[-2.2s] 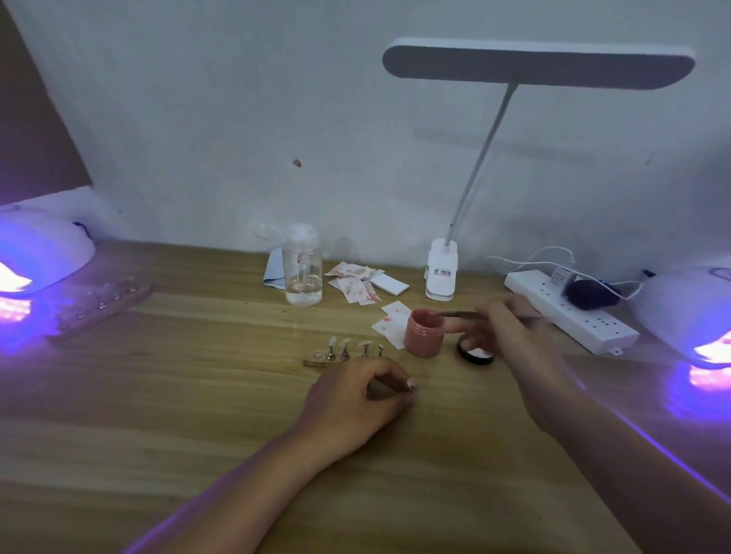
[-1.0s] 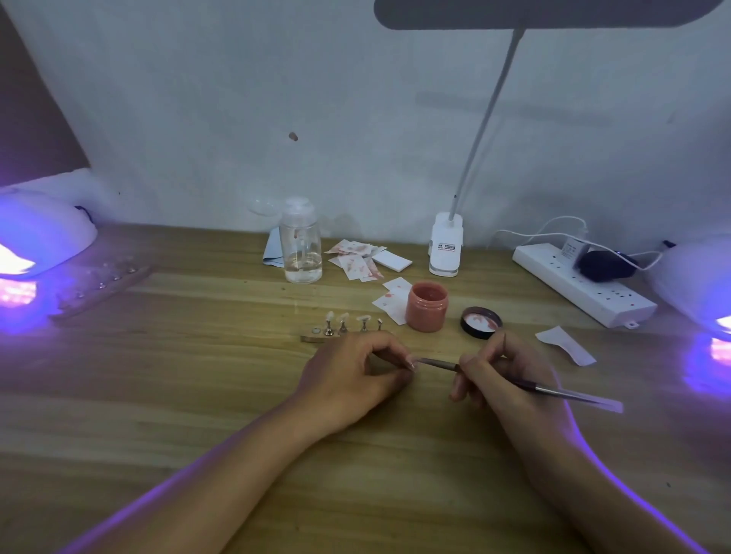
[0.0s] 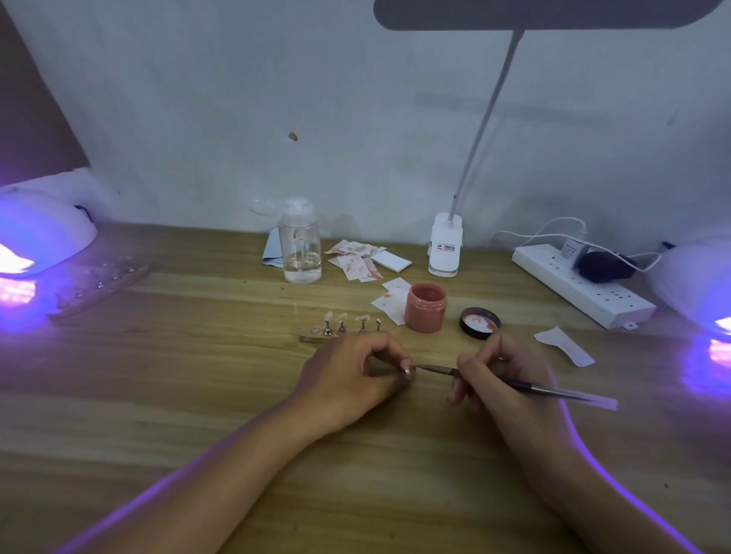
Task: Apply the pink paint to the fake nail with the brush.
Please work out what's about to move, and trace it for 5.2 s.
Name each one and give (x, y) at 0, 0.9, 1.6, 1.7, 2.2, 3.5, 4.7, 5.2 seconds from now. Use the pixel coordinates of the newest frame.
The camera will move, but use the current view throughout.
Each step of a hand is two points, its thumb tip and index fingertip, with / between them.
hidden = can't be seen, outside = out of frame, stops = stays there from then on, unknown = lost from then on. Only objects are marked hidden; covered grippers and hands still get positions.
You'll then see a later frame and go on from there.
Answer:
left hand: (413, 375)/(410, 375) (414, 375)/(412, 375) (416, 375)/(419, 369) stops

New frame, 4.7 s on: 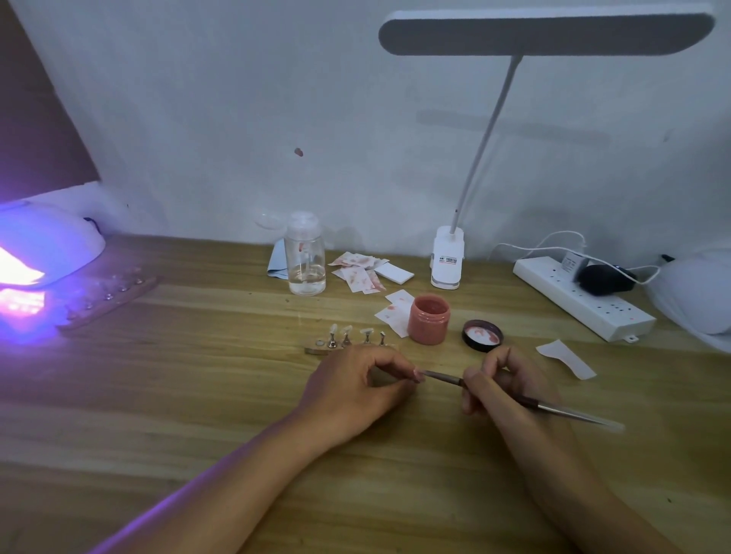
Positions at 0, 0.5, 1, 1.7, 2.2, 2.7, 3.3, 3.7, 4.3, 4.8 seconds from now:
thin nail art brush: (520, 400) (520, 398) (522, 395) (522, 397) (517, 399) (523, 399) (521, 396) (526, 393) (523, 399) (541, 395)
right hand: (464, 367)/(482, 381) (464, 365)/(480, 380) (467, 359)/(484, 383) (467, 361)/(486, 386) (460, 365)/(477, 387) (462, 371)/(484, 385) (464, 363)/(483, 381) (468, 360)/(487, 382) (465, 370)/(484, 385) (482, 359)/(496, 371)

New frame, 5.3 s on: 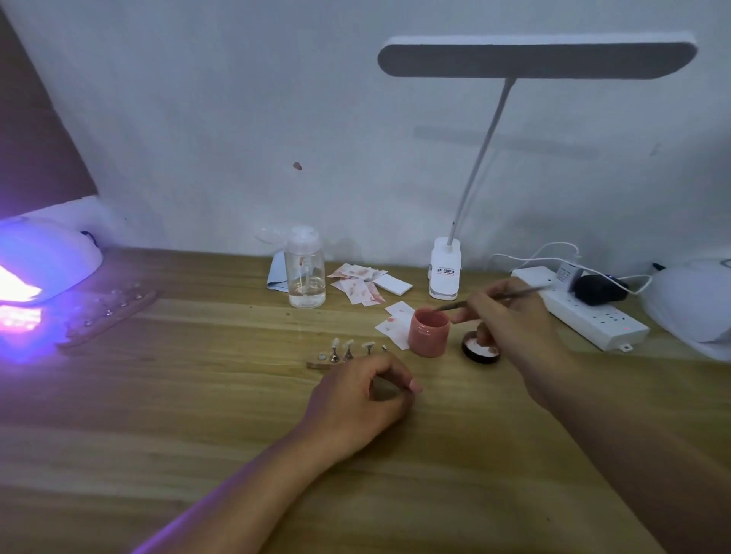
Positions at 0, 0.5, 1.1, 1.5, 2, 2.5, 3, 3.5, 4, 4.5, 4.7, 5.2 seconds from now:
thin nail art brush: (497, 297) (494, 297) (513, 389) (512, 392) (519, 392) (523, 387) (517, 388) (515, 388) (513, 389) (511, 390) (517, 389) (518, 389)
right hand: (469, 296)/(470, 297) (477, 291)/(468, 299) (473, 378)/(475, 393) (468, 385)/(468, 392) (474, 381)/(475, 390) (480, 375)/(483, 389) stops

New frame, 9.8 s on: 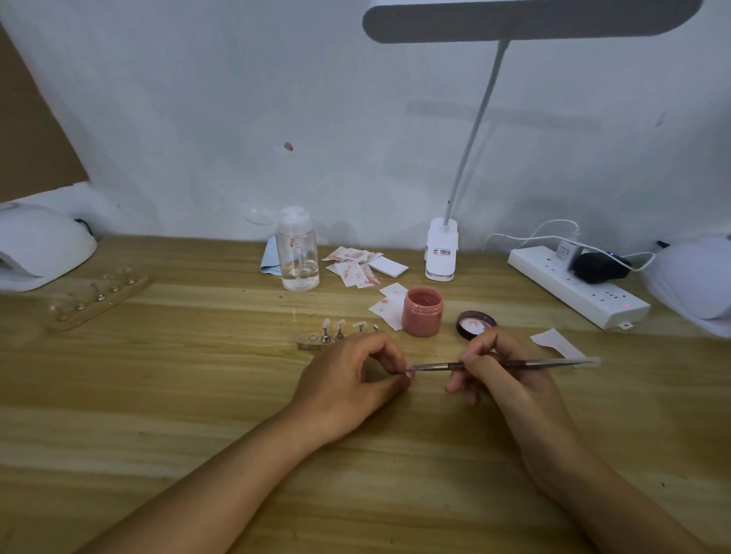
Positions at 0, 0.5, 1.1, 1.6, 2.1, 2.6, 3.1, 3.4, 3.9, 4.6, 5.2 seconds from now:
thin nail art brush: (504, 364) (522, 356) (517, 330) (477, 281) (512, 312) (526, 375) (508, 375) (508, 382) stops
right hand: (464, 350)/(465, 364) (483, 342)/(479, 357) (482, 317)/(482, 320) (456, 280)/(453, 295) (487, 297)/(476, 302) (471, 350)/(474, 363) (449, 357)/(448, 348) (453, 365)/(457, 367) stops

